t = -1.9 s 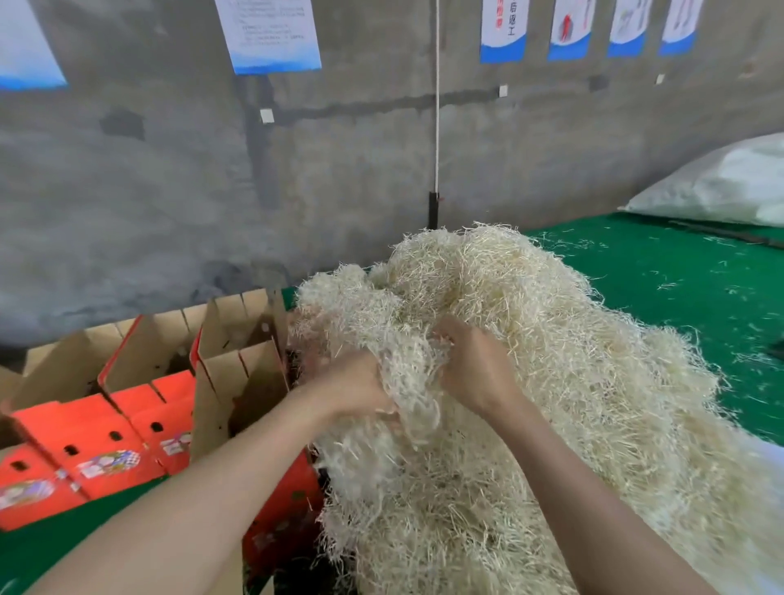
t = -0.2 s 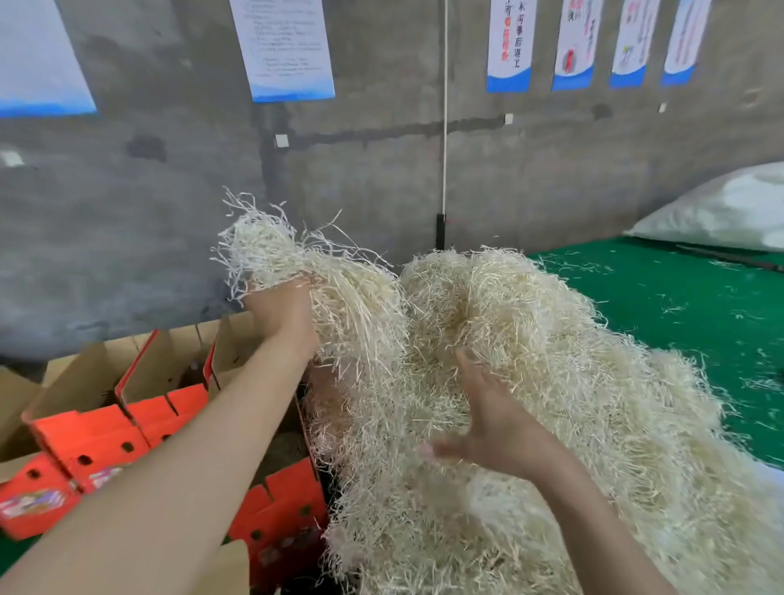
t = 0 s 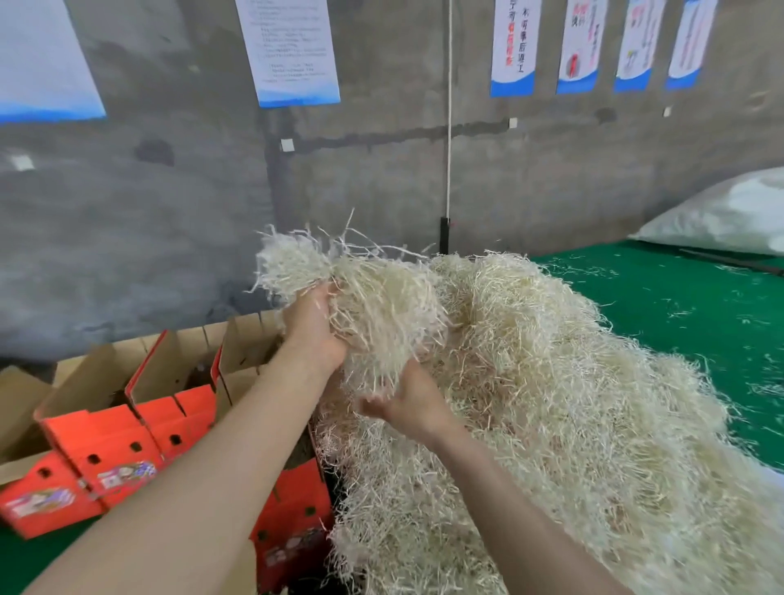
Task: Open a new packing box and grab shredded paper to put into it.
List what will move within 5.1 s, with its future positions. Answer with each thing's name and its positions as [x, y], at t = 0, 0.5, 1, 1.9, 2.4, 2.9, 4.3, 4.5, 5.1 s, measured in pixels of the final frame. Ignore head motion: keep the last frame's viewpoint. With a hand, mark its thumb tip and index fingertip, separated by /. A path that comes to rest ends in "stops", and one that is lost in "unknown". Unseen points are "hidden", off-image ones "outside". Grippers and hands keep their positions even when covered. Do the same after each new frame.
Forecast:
clump of shredded paper: [361, 301] [370, 370] [266, 292] outside outside outside outside outside outside
left hand: [338, 287]/[355, 282] [351, 369]/[353, 372] [259, 292]/[257, 286] outside outside outside outside outside outside
right hand: [357, 410]/[390, 367] [427, 379]/[425, 368] [419, 389]/[418, 325] outside/[133, 543] outside outside outside outside outside

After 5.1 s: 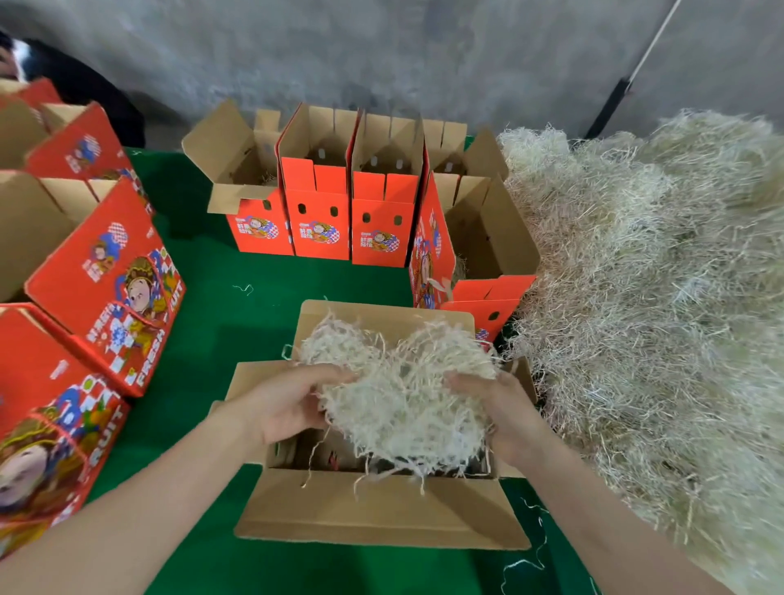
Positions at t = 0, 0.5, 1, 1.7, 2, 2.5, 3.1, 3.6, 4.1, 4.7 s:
clump of shredded paper: [402, 395] [407, 394] [396, 404] [391, 404] [394, 412] [386, 423] [387, 424] [385, 418] [392, 433] [385, 421]
left hand: [357, 377]/[361, 376] [334, 377]/[338, 371] [381, 425]/[356, 369] [360, 387]/[348, 362] [391, 381]/[351, 360] [405, 411]/[375, 364] [373, 397]/[371, 391] [385, 409]/[383, 404] [400, 440]/[403, 397] [351, 384]/[345, 367]
right hand: [438, 383]/[460, 367] [453, 389]/[473, 365] [399, 427]/[407, 372] [418, 395]/[424, 370] [411, 402]/[411, 370] [408, 417]/[389, 407] [415, 429]/[420, 377] [437, 407]/[427, 398] [398, 415]/[407, 401] [443, 403]/[467, 390]

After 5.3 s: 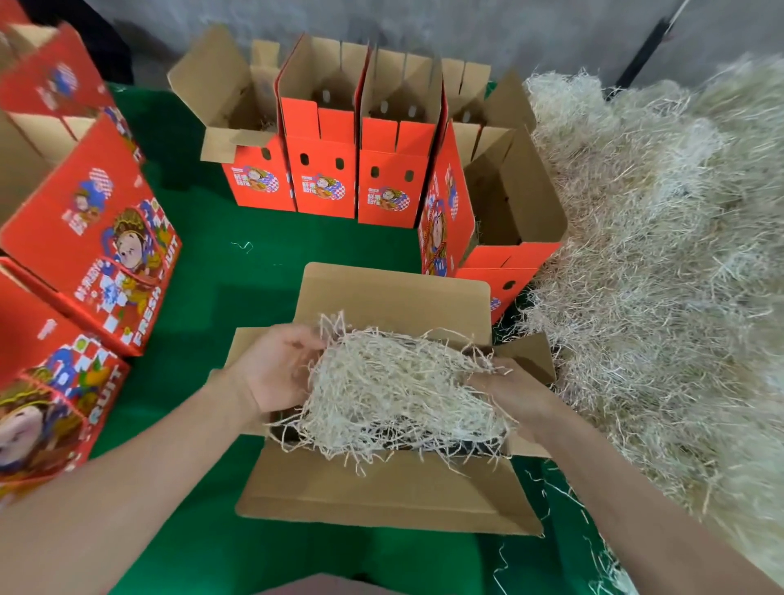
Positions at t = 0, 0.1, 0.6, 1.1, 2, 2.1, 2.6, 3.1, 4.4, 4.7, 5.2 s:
clump of shredded paper: [394, 395] [396, 393] [387, 395] [382, 409] [374, 411] [370, 414] [386, 413] [381, 418] [389, 427] stops
left hand: [339, 357]/[342, 347] [351, 381]/[366, 344] [339, 363]/[345, 337] [335, 419]/[337, 364] [327, 440]/[337, 440] [320, 458]/[318, 456] [347, 427]/[353, 432] [341, 399]/[359, 389] [364, 461]/[367, 457] [347, 408]/[353, 420] [352, 417]/[358, 421]
right hand: [446, 372]/[463, 359] [436, 358]/[439, 355] [465, 389]/[468, 367] [428, 402]/[434, 415] [427, 433]/[385, 416] [425, 426]/[384, 408] [436, 461]/[431, 458] [422, 418]/[405, 408] [442, 417]/[428, 421] [440, 414]/[425, 415] [432, 434]/[421, 430]

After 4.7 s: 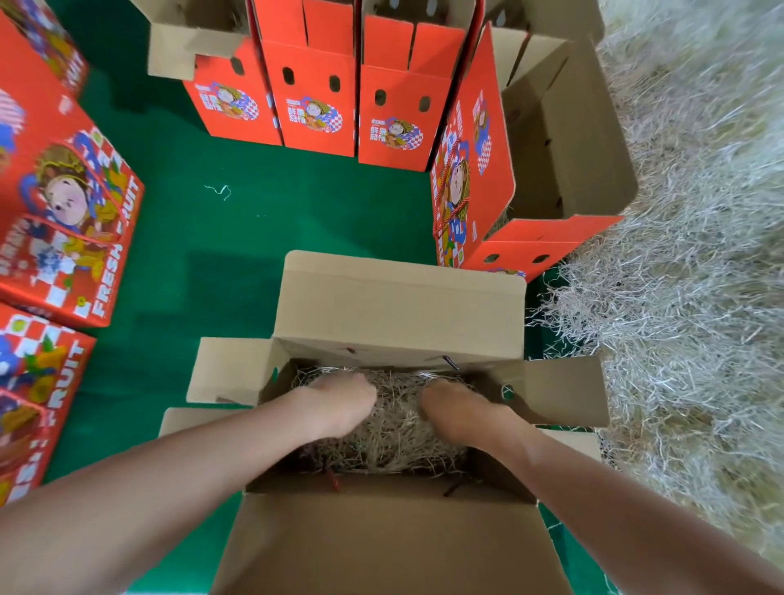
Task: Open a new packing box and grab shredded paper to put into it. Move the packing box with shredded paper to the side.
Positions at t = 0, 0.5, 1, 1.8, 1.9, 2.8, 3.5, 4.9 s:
clump of shredded paper: [390, 423] [389, 423] [382, 421] [384, 441] [379, 443] [334, 326] [409, 181] [385, 205]
red cardboard fruit box: [392, 433] [392, 433] [392, 433] [392, 456] [382, 461] [339, 353] [424, 161] [410, 173]
left hand: [342, 403]/[348, 414] [348, 410]/[355, 410] [317, 407]/[346, 383] [316, 399]/[323, 356] [312, 398]/[316, 343] [262, 332]/[186, 276] [375, 196]/[347, 151] [302, 285]/[304, 249]
right hand: [448, 410]/[430, 407] [437, 431]/[424, 421] [443, 431]/[422, 414] [480, 368]/[511, 317] [476, 368]/[501, 344] [411, 335]/[417, 282] [409, 250]/[469, 184] [417, 224]/[442, 150]

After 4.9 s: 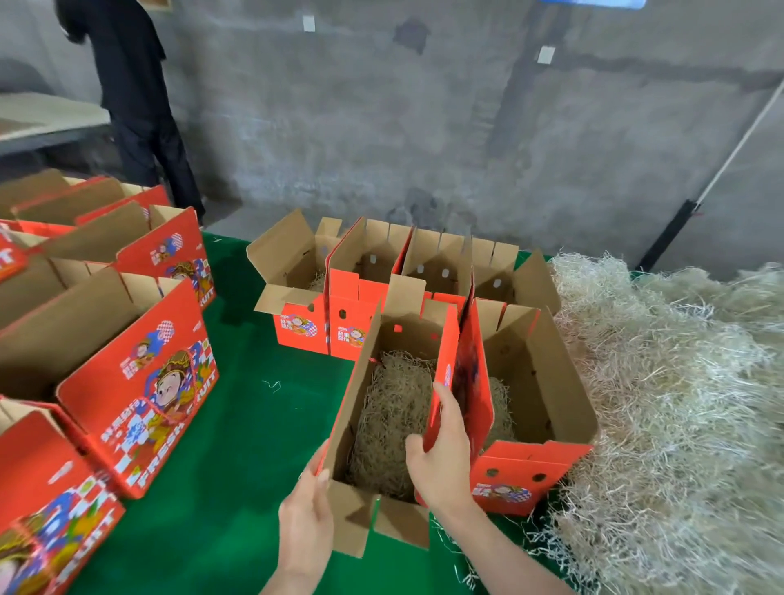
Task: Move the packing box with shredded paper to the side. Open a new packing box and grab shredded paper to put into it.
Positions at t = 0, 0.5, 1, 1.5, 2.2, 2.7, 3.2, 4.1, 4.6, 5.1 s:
clump of shredded paper: [392, 417] [414, 376] hidden hidden hidden hidden hidden [413, 392] stops
red cardboard fruit box: [392, 411] [413, 400] [416, 403] [396, 403] [423, 395] [443, 390] stops
red cardboard fruit box: [9, 252] [9, 252] [9, 252] [9, 252] outside outside [162, 261] outside [485, 579] [485, 579]
left hand: [317, 479]/[326, 446] [380, 381]/[380, 378] [380, 420]/[391, 420] outside outside outside [34, 173]/[33, 185] [417, 564]/[403, 564] [655, 588]/[659, 560] outside
right hand: [414, 436]/[434, 382] [409, 447]/[419, 418] [398, 416]/[372, 373] [364, 399]/[360, 370] outside outside [306, 187]/[273, 186] [509, 586]/outside outside outside

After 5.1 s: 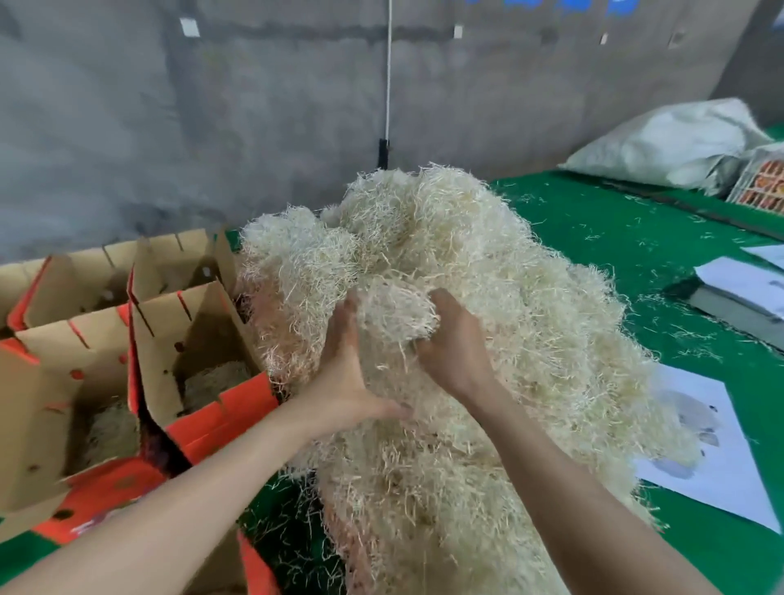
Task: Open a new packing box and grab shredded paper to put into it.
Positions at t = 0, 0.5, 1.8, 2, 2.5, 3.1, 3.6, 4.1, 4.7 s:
clump of shredded paper: [394, 313] [347, 298] [274, 272] [307, 302] [321, 275] [187, 252] outside outside outside
left hand: [421, 412]/[356, 298] [310, 327]/[324, 319] [249, 264]/[256, 266] [308, 308]/[312, 304] [310, 259]/[329, 261] [155, 204]/[178, 219] outside/[8, 442] outside outside
right hand: [423, 342]/[422, 296] [455, 330]/[426, 265] [377, 333]/[348, 244] [384, 304]/[370, 284] [403, 310]/[407, 292] [351, 290]/[329, 236] outside outside outside

